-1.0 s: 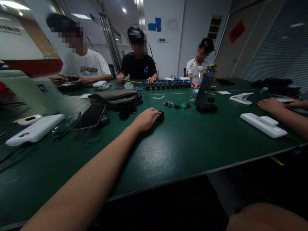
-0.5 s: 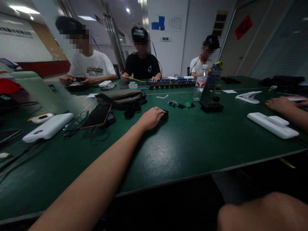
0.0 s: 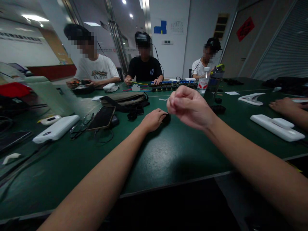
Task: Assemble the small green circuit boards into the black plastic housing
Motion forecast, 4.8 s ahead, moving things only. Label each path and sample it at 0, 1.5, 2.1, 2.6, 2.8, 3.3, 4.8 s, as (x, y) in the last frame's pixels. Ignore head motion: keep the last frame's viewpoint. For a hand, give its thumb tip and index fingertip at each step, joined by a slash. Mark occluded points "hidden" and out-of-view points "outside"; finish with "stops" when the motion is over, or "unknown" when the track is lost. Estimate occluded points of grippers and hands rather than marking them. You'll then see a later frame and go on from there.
right hand: (176, 103)/(176, 106) (170, 109)/(172, 113) (170, 110)/(171, 111) (169, 113)/(171, 114) (168, 114)/(170, 116) (167, 115)/(170, 116) (171, 113)/(170, 116)

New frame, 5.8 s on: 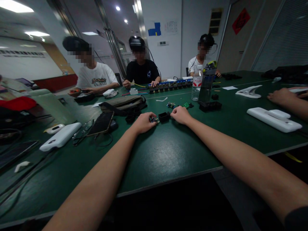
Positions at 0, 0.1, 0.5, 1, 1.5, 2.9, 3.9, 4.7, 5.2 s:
black plastic housing: (164, 117) (164, 117) (164, 117) (164, 117) (160, 117) (157, 117) stops
small green circuit board: (154, 119) (153, 119) (153, 114) (157, 114) (168, 110) (174, 109) (174, 106) stops
left hand: (156, 123)/(156, 119) (156, 121)/(156, 118) (156, 116)/(156, 110) (160, 117)/(160, 110) (161, 120)/(159, 110) (156, 122)/(158, 116) stops
right hand: (171, 114)/(171, 118) (171, 115)/(171, 118) (170, 117)/(170, 120) (159, 115)/(160, 114) (165, 116)/(162, 110) (173, 115)/(175, 110) (168, 122)/(166, 121) (171, 119)/(167, 117) (170, 117)/(168, 118)

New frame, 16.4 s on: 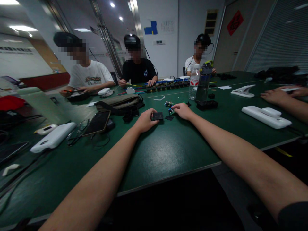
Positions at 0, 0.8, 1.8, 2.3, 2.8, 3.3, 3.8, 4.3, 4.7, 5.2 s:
flat black plastic cover: (169, 118) (169, 118) (169, 118) (169, 118) (169, 118) (169, 117) (168, 117) (165, 112) (163, 115) (166, 113)
right hand: (174, 110)/(170, 109) (170, 110)/(169, 108) (174, 111)/(170, 110) (175, 111)/(172, 111) (170, 111)/(171, 113) (168, 121)/(166, 119) (169, 121)/(164, 118) (166, 114)/(162, 111) (163, 116)/(161, 115) (167, 113)/(164, 113)

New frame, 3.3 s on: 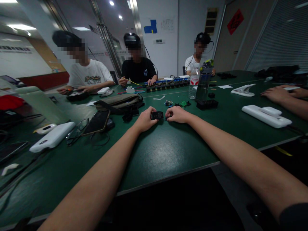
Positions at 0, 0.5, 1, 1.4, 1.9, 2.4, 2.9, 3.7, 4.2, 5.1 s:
flat black plastic cover: (168, 116) (168, 116) (165, 111) (162, 114) (165, 112) (165, 113) (164, 115) (163, 114) (165, 114) (166, 119)
right hand: (168, 120)/(165, 118) (168, 121)/(164, 117) (166, 114)/(162, 110) (163, 116)/(160, 115) (167, 112)/(164, 113) (167, 113)/(164, 114) (165, 116)/(163, 115) (165, 114)/(162, 113) (167, 116)/(163, 114) (167, 117)/(166, 117)

